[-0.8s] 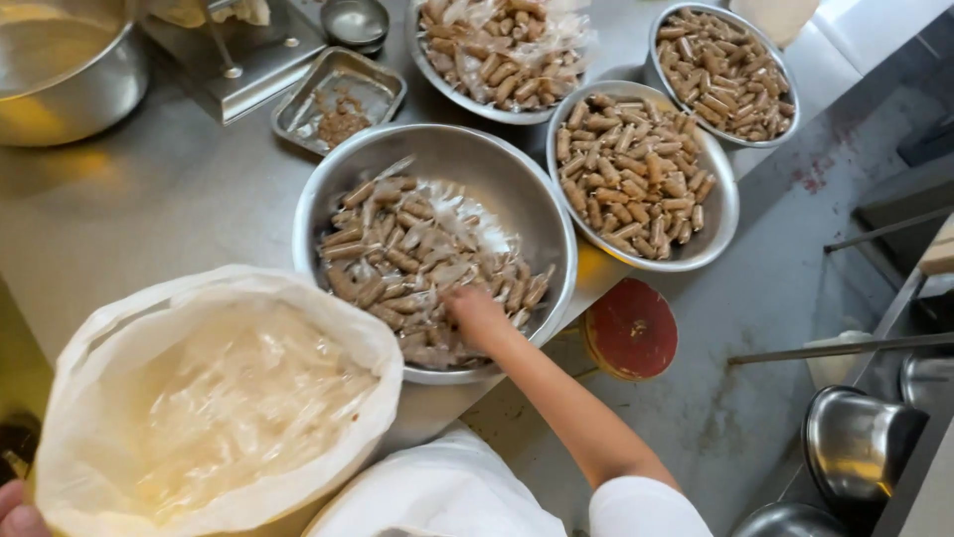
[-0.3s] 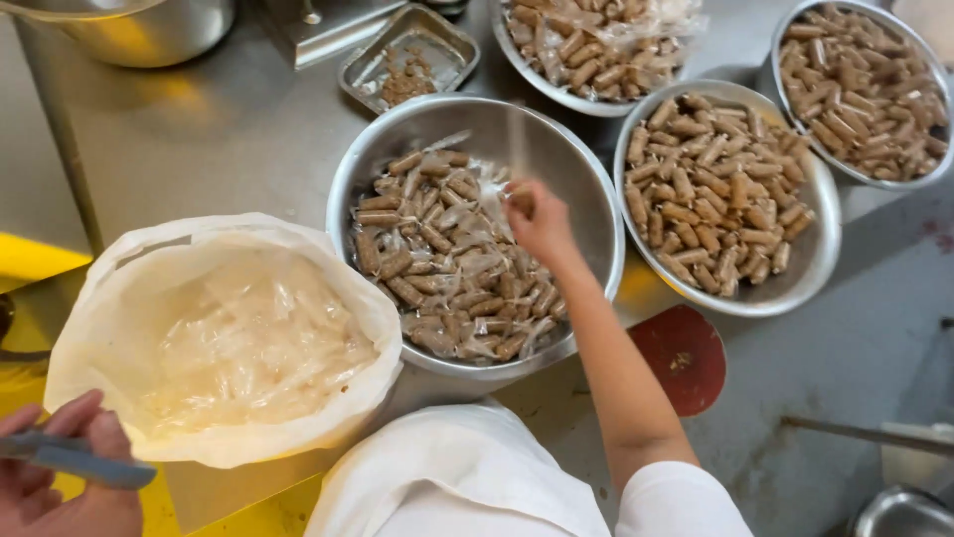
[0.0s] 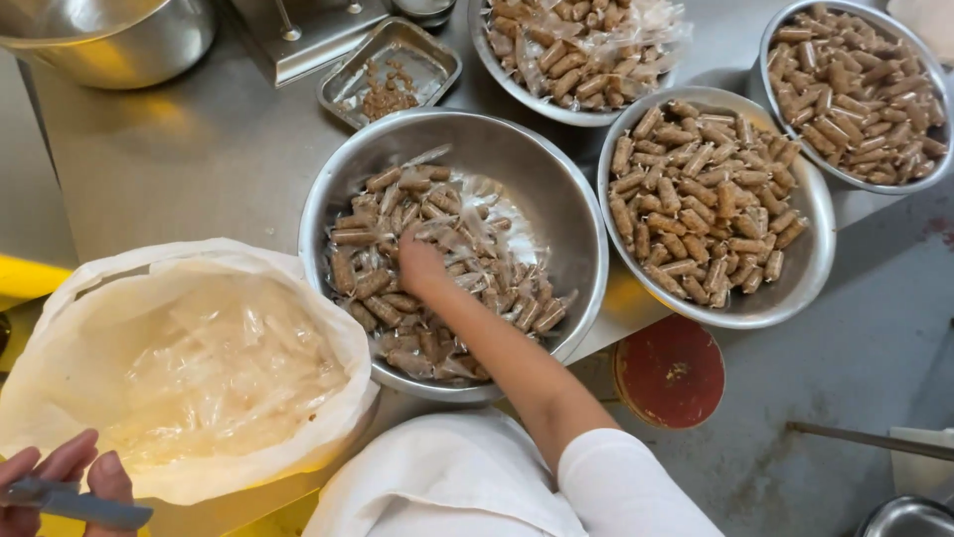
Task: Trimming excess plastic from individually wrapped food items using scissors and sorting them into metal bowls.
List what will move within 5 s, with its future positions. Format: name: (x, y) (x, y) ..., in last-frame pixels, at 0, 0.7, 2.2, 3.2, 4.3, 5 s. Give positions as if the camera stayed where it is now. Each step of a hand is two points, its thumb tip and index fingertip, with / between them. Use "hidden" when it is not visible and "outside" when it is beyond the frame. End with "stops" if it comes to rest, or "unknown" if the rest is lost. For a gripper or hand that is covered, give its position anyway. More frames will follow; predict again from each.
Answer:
grey-handled scissors: (63, 501) (173, 453) (222, 419) (247, 473) (222, 508) (221, 500)
bunch of plastic-wrapped brown food rolls: hidden hidden hidden (268, 369) (275, 379) (282, 384)
left hand: (111, 450)/(40, 452) (202, 413)/(157, 413) (202, 419)/(198, 400) (259, 527)/(245, 517) outside outside
right hand: (410, 271)/(406, 238) (510, 319)/(498, 307) (388, 302)/(332, 260) (267, 394)/(226, 322) (291, 364)/(240, 348) (303, 380)/(258, 369)

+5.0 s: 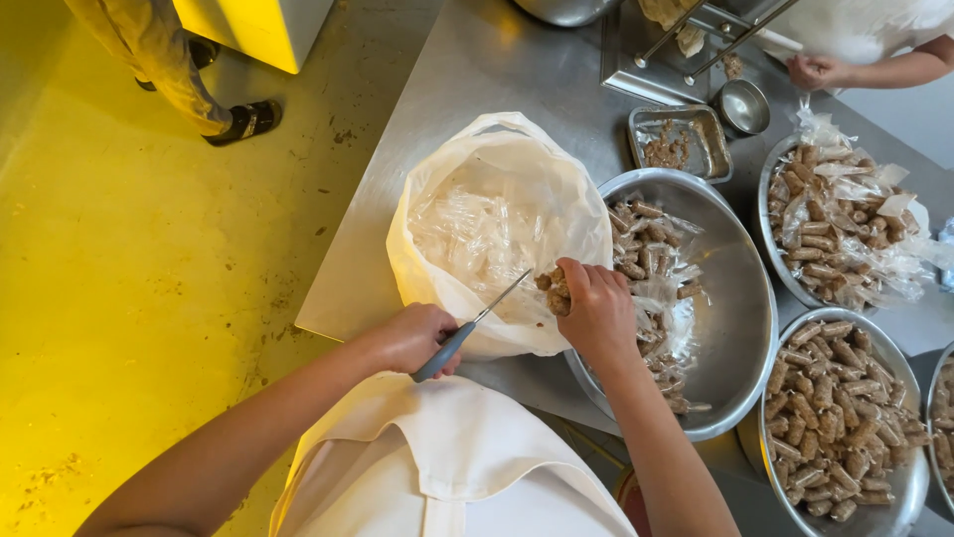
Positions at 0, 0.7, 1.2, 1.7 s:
grey-handled scissors: (468, 327) (487, 306) (553, 357) (535, 341)
bunch of plastic-wrapped brown food rolls: (559, 288) (657, 237) (650, 244) (624, 244)
left hand: (455, 369)/(454, 366) (492, 355)/(496, 357) (558, 393)/(547, 407) (544, 375)/(539, 387)
right hand: (568, 297)/(562, 266) (674, 238)/(655, 221) (663, 238)/(663, 215) (642, 238)/(636, 222)

